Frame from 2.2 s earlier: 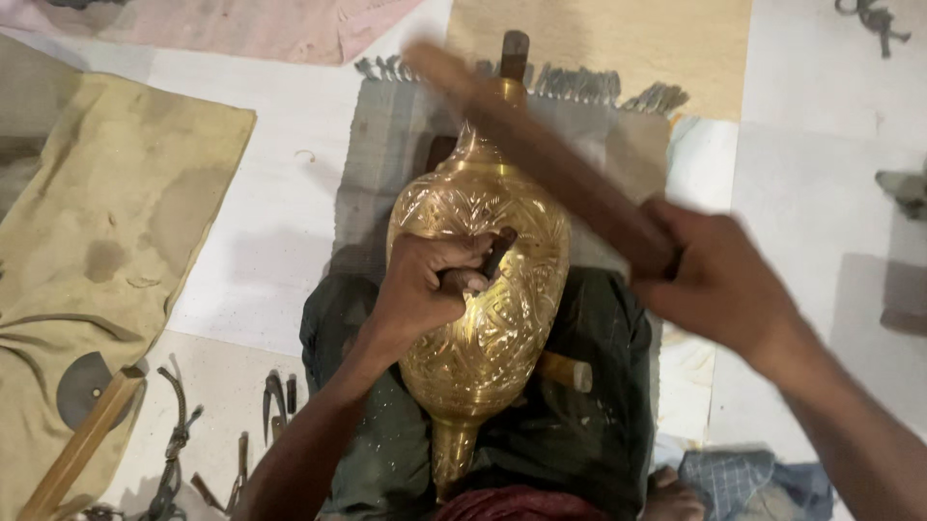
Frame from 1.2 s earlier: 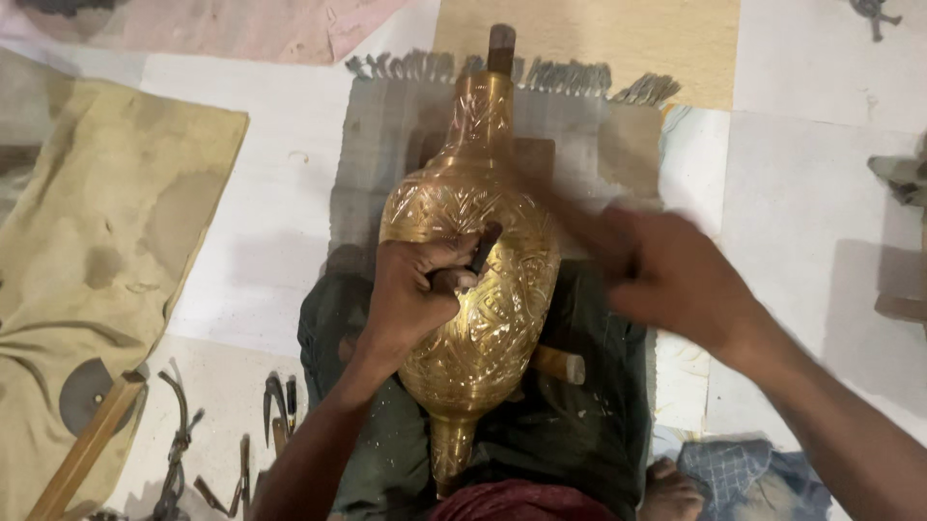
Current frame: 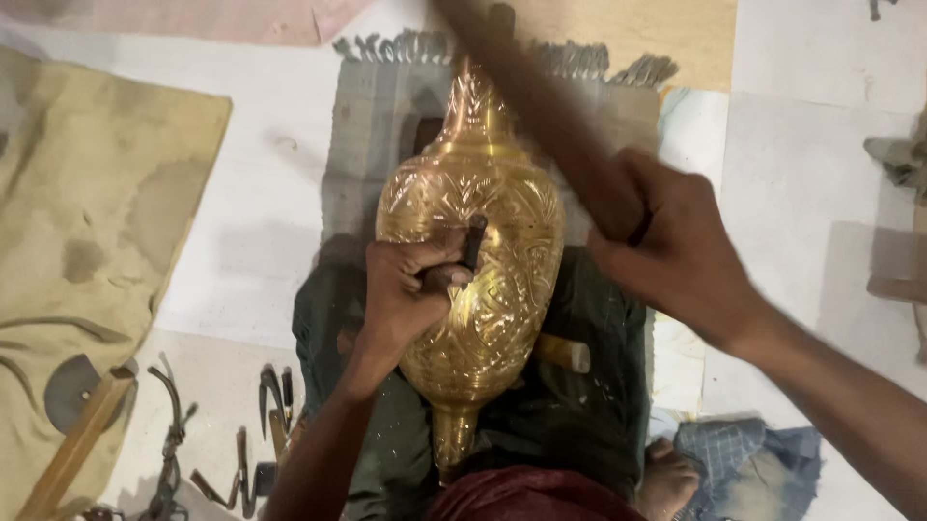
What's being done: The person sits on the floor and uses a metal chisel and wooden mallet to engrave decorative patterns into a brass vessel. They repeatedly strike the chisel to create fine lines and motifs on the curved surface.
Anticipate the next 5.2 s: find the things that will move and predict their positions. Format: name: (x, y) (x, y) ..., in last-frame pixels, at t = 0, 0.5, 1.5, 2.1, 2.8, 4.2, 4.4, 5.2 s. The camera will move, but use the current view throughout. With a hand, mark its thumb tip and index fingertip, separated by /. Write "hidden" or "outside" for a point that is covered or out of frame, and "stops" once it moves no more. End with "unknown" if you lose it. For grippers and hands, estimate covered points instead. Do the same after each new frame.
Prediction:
long wooden mallet stick: (539, 113) (547, 111) (474, 200) (455, 168) (469, 226) (475, 216) (488, 238) (505, 255)
small dark metal chisel: (472, 246) (474, 250) (468, 256) (467, 259) (479, 271) (494, 277) (495, 286) (506, 297)
left hand: (452, 273)/(468, 257) (453, 277)/(467, 256) (455, 278)/(467, 247) (453, 282)/(465, 252) (458, 289)/(466, 286) (483, 302)/(488, 274) (482, 307)/(486, 272) (493, 315)/(491, 279)
right hand: (594, 257)/(606, 232) (590, 256)/(588, 220) (597, 266)/(596, 235) (603, 254)/(604, 229) (606, 265)/(606, 236) (651, 281)/(629, 235) (658, 293)/(646, 250) (668, 279)/(663, 253)

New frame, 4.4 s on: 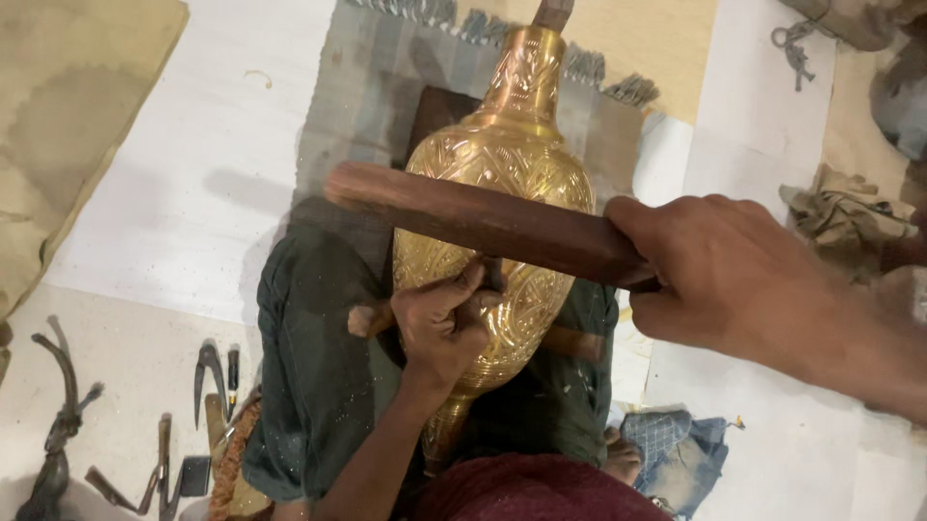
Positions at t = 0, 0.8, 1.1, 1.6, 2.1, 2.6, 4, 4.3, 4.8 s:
long wooden mallet stick: (492, 224) (509, 243) (505, 242) (502, 234) (557, 169) (589, 326) (700, 275) (590, 148) (387, 141)
small dark metal chisel: (492, 274) (502, 286) (502, 287) (506, 283) (398, 284) (244, 281) (434, 200) (450, 204) (463, 215)
left hand: (474, 294)/(487, 259) (484, 303)/(490, 266) (485, 315)/(486, 262) (487, 316)/(487, 270) (417, 285)/(409, 274) (262, 253)/(248, 242) (452, 208)/(429, 185) (467, 218)/(442, 192) (476, 229)/(449, 195)
right hand: (657, 294)/(647, 254) (669, 282)/(667, 258) (671, 298)/(664, 279) (655, 299)/(651, 269) (624, 305)/(636, 273) (540, 364)/(543, 360) (619, 348)/(632, 337) (635, 274)/(643, 241) (568, 180)/(569, 160)

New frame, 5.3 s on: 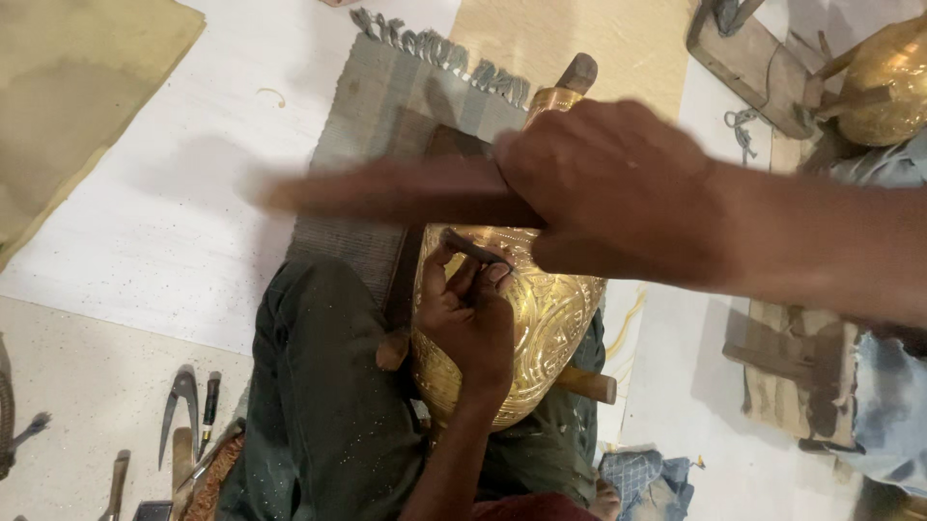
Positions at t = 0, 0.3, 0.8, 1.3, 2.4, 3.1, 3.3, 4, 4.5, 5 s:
long wooden mallet stick: (406, 191) (449, 219) (414, 202) (365, 143) (390, 154) (433, 178) (393, 141) (450, 166) (481, 214) (507, 219)
small dark metal chisel: (475, 250) (484, 256) (480, 251) (481, 251) (486, 251) (490, 255) (492, 257) (497, 259) (503, 266) (506, 267)
left hand: (487, 268)/(468, 236) (485, 271)/(467, 238) (493, 271)/(474, 239) (490, 274)/(478, 240) (504, 273)/(485, 240) (508, 274)/(489, 242) (505, 274)/(489, 241) (510, 276)/(498, 245) (505, 280)/(494, 243) (510, 282)/(501, 245)
right hand: (549, 208)/(542, 188) (581, 211)/(568, 200) (575, 214)/(570, 188) (574, 209)/(569, 186) (591, 219)/(572, 182) (570, 215)/(561, 146) (606, 210)/(604, 179) (609, 223)/(604, 169) (637, 237)/(636, 195) (661, 248)/(656, 206)

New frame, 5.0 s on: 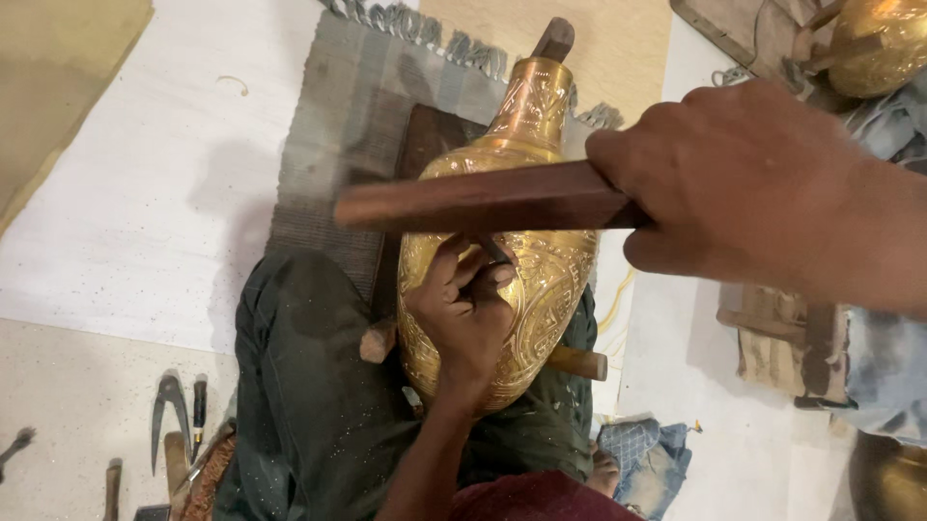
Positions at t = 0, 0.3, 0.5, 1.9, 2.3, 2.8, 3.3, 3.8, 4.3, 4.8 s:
long wooden mallet stick: (490, 200) (443, 150) (488, 195) (484, 210) (435, 85) (437, 97) (448, 118) (470, 133) (490, 106) (491, 117)
left hand: (497, 264)/(486, 227) (498, 264)/(487, 227) (495, 265)/(484, 227) (488, 269)/(482, 232) (485, 274)/(485, 233) (488, 271)/(484, 228) (488, 271)/(489, 230) (488, 270)/(491, 233) (485, 275)/(499, 244) (489, 275)/(504, 244)
right hand: (648, 219)/(641, 176) (630, 220)/(645, 183) (656, 228)/(653, 181) (629, 222)/(625, 191) (639, 217)/(620, 192) (634, 215)/(621, 185) (633, 224)/(623, 189) (642, 234)/(629, 208) (647, 244)/(641, 229) (654, 246)/(644, 229)

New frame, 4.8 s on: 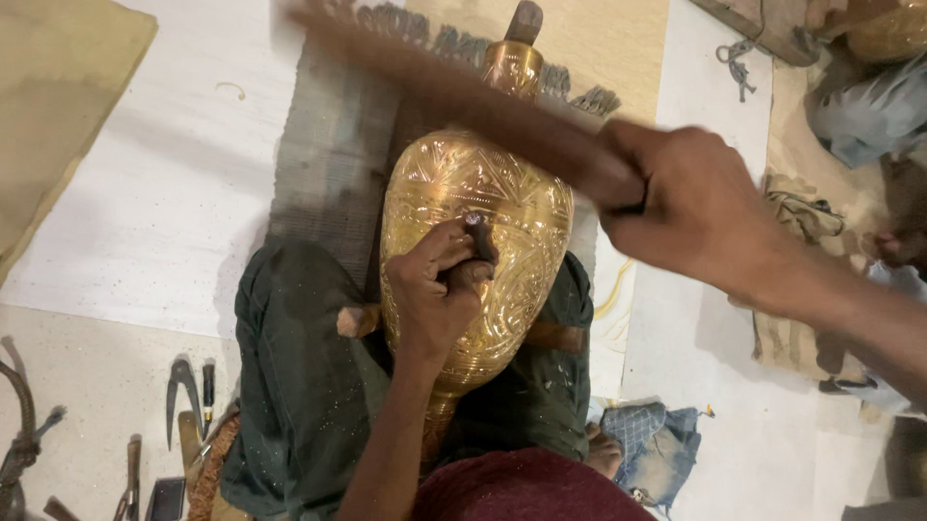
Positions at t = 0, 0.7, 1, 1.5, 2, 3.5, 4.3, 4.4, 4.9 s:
long wooden mallet stick: (466, 101) (595, 101) (529, 169) (488, 177) (474, 147) (584, 134) (564, 216) (529, 177) (562, 174)
small dark metal chisel: (481, 240) (484, 241) (483, 238) (483, 236) (485, 240) (497, 254) (503, 256) (505, 259) (517, 260)
left hand: (476, 258)/(487, 226) (470, 259)/(476, 218) (473, 257)/(478, 221) (460, 263)/(475, 216) (468, 270)/(475, 222) (474, 291)/(486, 238) (479, 292)/(496, 238) (480, 294)/(498, 239) (489, 295)/(508, 241)
right hand: (635, 221)/(625, 205) (600, 242)/(618, 214) (638, 268)/(624, 241) (644, 256)/(634, 223) (627, 246)/(622, 223) (638, 273)/(642, 256) (645, 283)/(648, 265) (654, 294)/(646, 260) (647, 305)/(636, 271)

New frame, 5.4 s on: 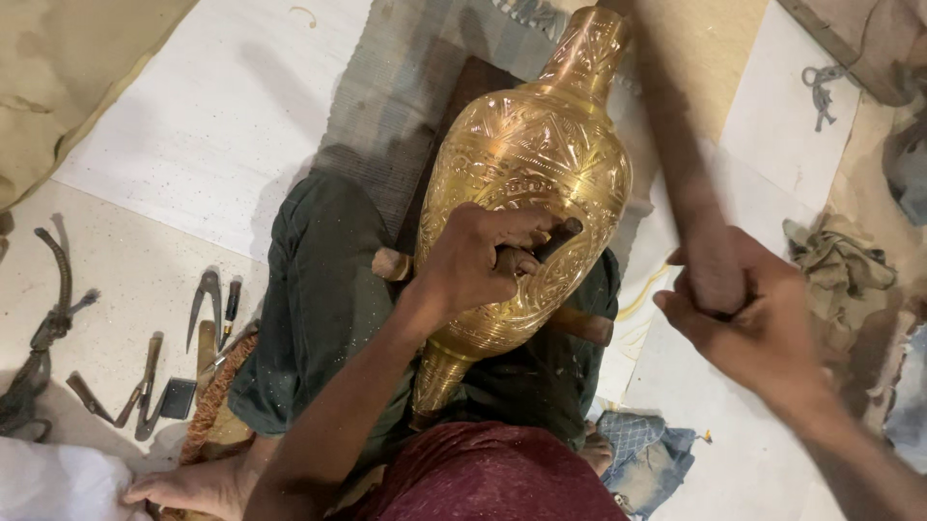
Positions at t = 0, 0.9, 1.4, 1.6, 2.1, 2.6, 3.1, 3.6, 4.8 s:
long wooden mallet stick: (678, 152) (600, 208) (606, 207) (716, 158) (756, 150) (803, 174) (797, 254) (803, 265) (719, 259)
small dark metal chisel: (555, 242) (551, 241) (557, 241) (562, 242) (565, 247) (570, 251) (574, 260) (577, 267) (575, 281)
left hand: (515, 273)/(552, 222) (519, 270)/(559, 217) (517, 268)/(555, 219) (515, 268)/(557, 217) (522, 271)/(565, 228) (515, 276)/(571, 234) (522, 278)/(572, 240) (524, 281)/(578, 253) (524, 288)/(586, 265)
right hand: (674, 309)/(686, 297) (675, 322)/(679, 292) (672, 321)/(682, 297) (676, 300)/(686, 270) (676, 313)/(687, 294) (667, 321)/(681, 299) (660, 344)/(673, 327) (656, 363)/(672, 348) (655, 384)/(674, 364)

